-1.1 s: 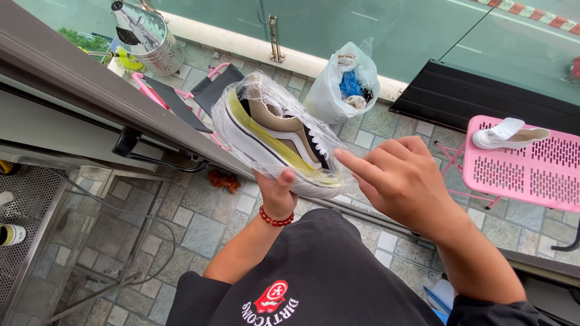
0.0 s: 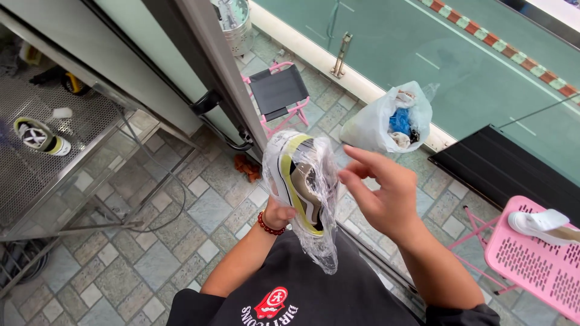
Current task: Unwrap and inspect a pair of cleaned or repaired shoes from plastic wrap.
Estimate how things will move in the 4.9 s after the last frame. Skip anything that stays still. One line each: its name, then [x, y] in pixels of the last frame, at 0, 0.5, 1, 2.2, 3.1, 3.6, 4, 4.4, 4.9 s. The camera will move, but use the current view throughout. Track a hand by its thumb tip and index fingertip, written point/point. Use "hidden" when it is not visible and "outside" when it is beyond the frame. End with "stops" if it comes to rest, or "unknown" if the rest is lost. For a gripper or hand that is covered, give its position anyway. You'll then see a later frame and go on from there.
tan and yellow sneaker: [301, 188] [302, 191] [304, 199] [318, 200] [307, 194] [312, 191] [314, 211] [313, 221] [337, 245]
clear plastic wrap: [306, 201] [310, 199] [303, 205] [318, 206] [302, 203] [308, 198] [310, 211] [308, 215] [344, 201]
left hand: [295, 210]/[301, 166] [292, 210]/[297, 168] [287, 206]/[311, 172] [292, 209]/[322, 169] [287, 209]/[313, 167] [284, 198]/[313, 165] [281, 210]/[318, 185] [278, 213]/[322, 194] [300, 229]/[344, 216]
right hand: [338, 179]/[337, 160] [331, 167]/[330, 153] [356, 170]/[357, 164] [379, 164]/[378, 148] [361, 183]/[359, 178] [343, 178]/[344, 181] [355, 174]/[356, 167] [351, 175]/[349, 173] [367, 177]/[366, 179]

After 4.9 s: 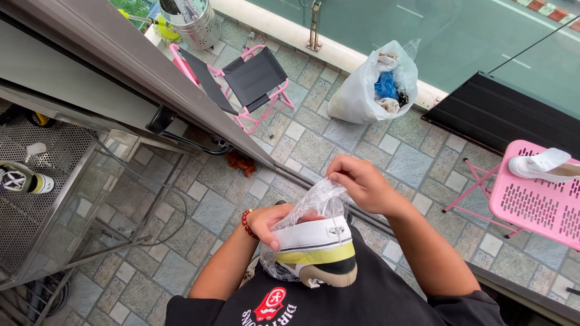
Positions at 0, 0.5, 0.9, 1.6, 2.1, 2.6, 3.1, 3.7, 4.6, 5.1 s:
tan and yellow sneaker: [315, 252] [319, 177] [332, 134] [363, 90] [398, 108] [410, 131] [401, 129] [369, 63] [203, 215] [141, 302]
clear plastic wrap: [310, 210] [304, 169] [299, 129] [301, 110] [314, 84] [347, 56] [358, 69] [341, 43] [341, 43] hidden
left hand: [274, 245]/[320, 219] [295, 192]/[317, 157] [303, 160]/[303, 125] [295, 120]/[290, 103] [304, 97]/[302, 83] [342, 76]/[345, 71] [362, 90]/[357, 84] [339, 73]/[336, 66] [191, 266]/[167, 232] outside
right hand: [331, 179]/[331, 181] [376, 168]/[367, 170] [361, 133]/[355, 136] [398, 83]/[387, 79] [423, 113]/[419, 110] [436, 136]/[432, 134] [423, 134]/[417, 134] [388, 59]/[386, 63] [193, 184]/[190, 189] [115, 281]/[117, 287]

